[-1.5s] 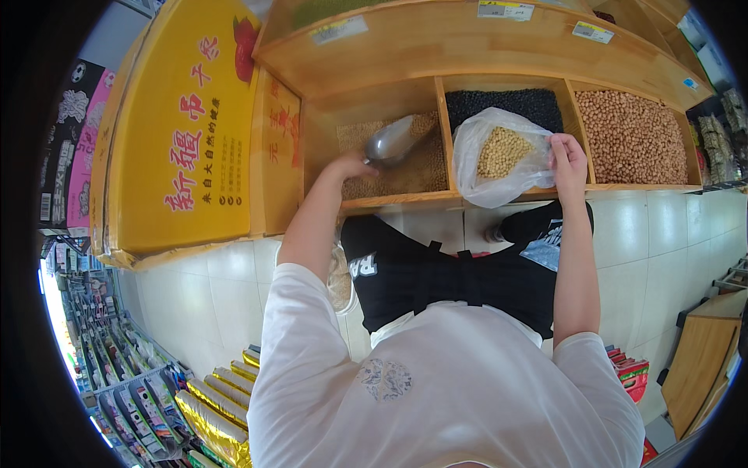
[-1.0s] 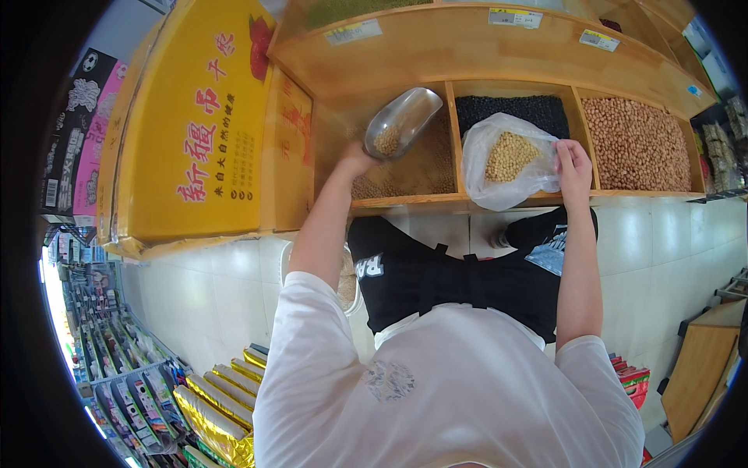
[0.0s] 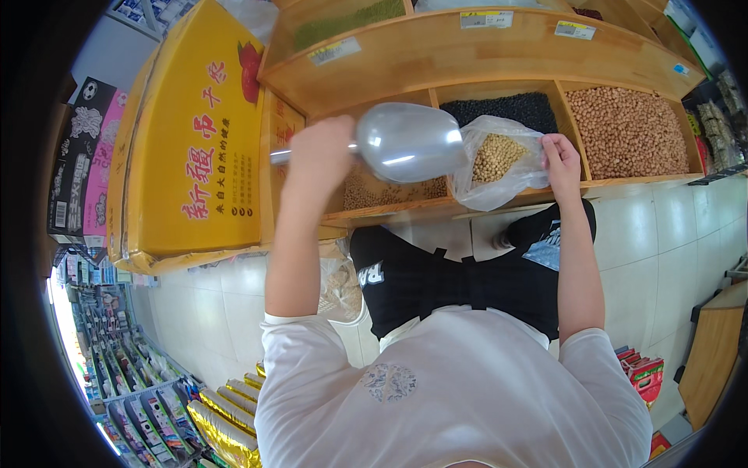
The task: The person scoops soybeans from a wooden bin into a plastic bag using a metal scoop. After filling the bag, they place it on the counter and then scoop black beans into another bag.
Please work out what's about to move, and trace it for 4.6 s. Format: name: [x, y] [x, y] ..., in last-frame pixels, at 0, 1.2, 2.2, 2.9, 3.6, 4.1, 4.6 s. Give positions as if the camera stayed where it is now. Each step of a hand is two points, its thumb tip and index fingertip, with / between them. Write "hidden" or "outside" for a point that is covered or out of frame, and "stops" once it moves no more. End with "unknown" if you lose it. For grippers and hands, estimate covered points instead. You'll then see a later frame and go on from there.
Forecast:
metal scoop: [402, 143] [393, 156] [395, 137] [434, 148] [347, 166] [360, 157] [381, 156]
left hand: [350, 154]/[343, 138] [380, 179]/[372, 177] [383, 175]/[379, 161] [388, 154]/[382, 141] [327, 159]/[326, 158] [345, 167]/[336, 169] [364, 169]/[357, 173]

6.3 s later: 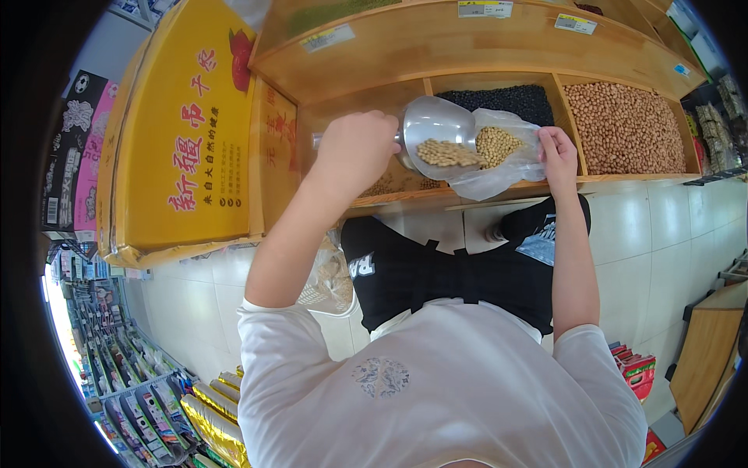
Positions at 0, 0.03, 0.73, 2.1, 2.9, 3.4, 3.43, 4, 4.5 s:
metal scoop: [435, 139] [436, 139] [359, 160] [384, 128] [447, 140] [386, 110] [378, 113] [352, 158] [340, 174]
left hand: [393, 146]/[388, 134] [393, 146]/[388, 134] [334, 168]/[325, 159] [372, 168]/[371, 158] [402, 151]/[394, 137] [331, 128]/[323, 110] [324, 132]/[317, 115] [338, 152]/[333, 151] [325, 154]/[325, 152]

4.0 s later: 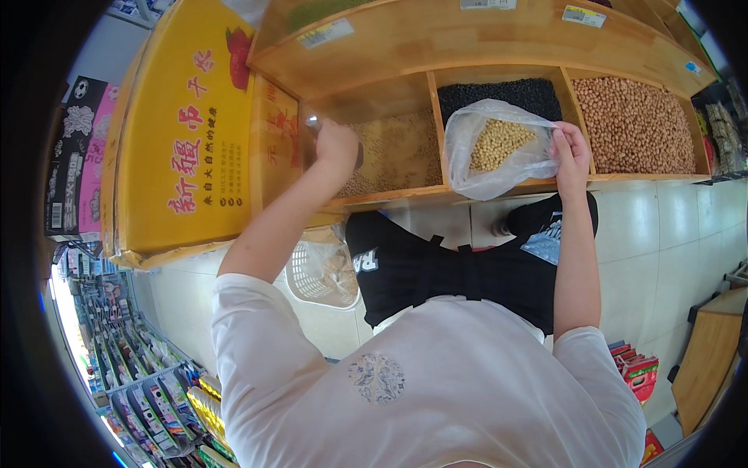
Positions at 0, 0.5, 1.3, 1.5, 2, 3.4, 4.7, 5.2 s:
metal scoop: [355, 153] [343, 169] [395, 169] [395, 169] [383, 129] [394, 127] [392, 140] [395, 129]
left hand: [341, 147]/[336, 145] [328, 149]/[328, 147] [368, 180]/[366, 168] [368, 181]/[364, 166] [351, 155]/[340, 141] [340, 148]/[332, 130] [376, 161]/[367, 156] [379, 171]/[378, 156]

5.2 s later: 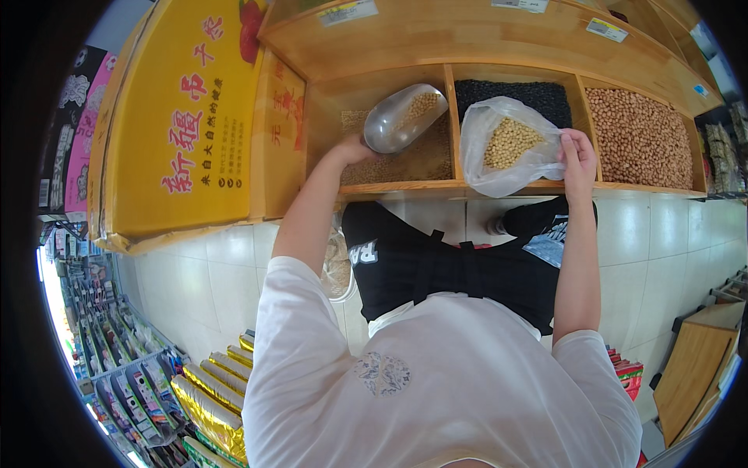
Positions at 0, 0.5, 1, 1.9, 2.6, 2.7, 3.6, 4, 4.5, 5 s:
metal scoop: [401, 119] [412, 102] [467, 128] [382, 141] [399, 121] [398, 118] [456, 124] [402, 100] [379, 159] [398, 126]
left hand: [381, 161]/[381, 146] [388, 133]/[384, 115] [412, 125]/[414, 108] [358, 156]/[352, 148] [383, 158]/[378, 153] [382, 159]/[379, 151] [396, 115]/[401, 100] [338, 110]/[334, 91] [349, 169]/[345, 159] [378, 148]/[374, 150]

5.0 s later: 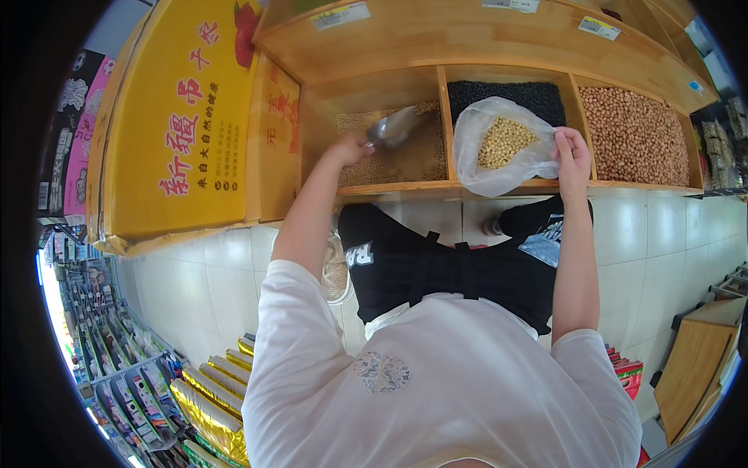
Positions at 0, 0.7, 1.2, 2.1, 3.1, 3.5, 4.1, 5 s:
metal scoop: [393, 129] [394, 115] [440, 130] [373, 109] [399, 150] stops
clear plastic bag of soybeans: [505, 145] [506, 145] [515, 149] [503, 145] [515, 147] [512, 138] [510, 145] [532, 175]
left hand: [373, 150]/[370, 152] [381, 159]/[380, 147] [388, 145]/[388, 131] [332, 140]/[320, 125] [479, 132]/[467, 110] [440, 77]/[442, 88] [428, 104]/[430, 96] [518, 188]/[513, 152]
right hand: [557, 133]/[552, 131] [558, 133]/[553, 131] [557, 131]/[552, 130] [562, 132]/[556, 129] [575, 127]/[572, 124] [606, 111]/[605, 102] [608, 106]/[610, 97] [525, 161]/[521, 163]

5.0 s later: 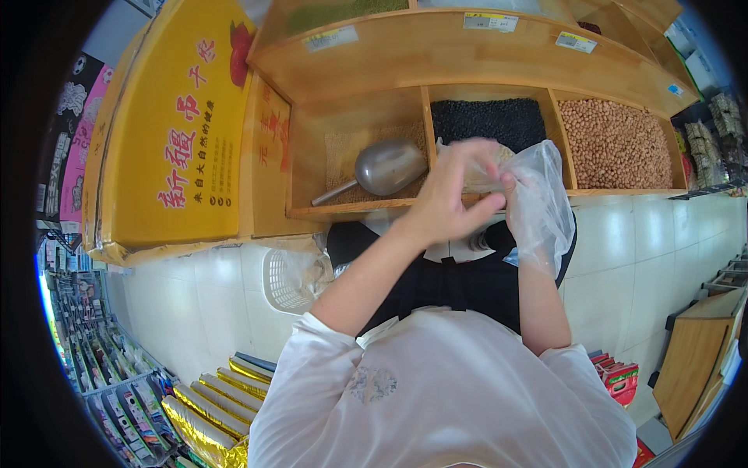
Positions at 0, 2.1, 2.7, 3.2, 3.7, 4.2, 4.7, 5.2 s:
clear plastic bag of soybeans: [512, 187] [504, 160] [496, 179] [483, 151] [489, 122] [337, 278] [311, 327] [284, 292]
left hand: [498, 200]/[493, 166] [502, 190]/[506, 187] [506, 208]/[506, 198] [487, 158]/[494, 166] [488, 106]/[497, 113] [327, 292]/[330, 282] [296, 328]/[302, 325] [258, 306]/[259, 301]
right hand: [505, 175]/[502, 177] [484, 252]/[445, 253] [533, 208]/[531, 220] [532, 205]/[533, 206] [550, 153]/[542, 154] [543, 154]/[543, 153] [553, 150]/[552, 152] [554, 153]/[553, 156]

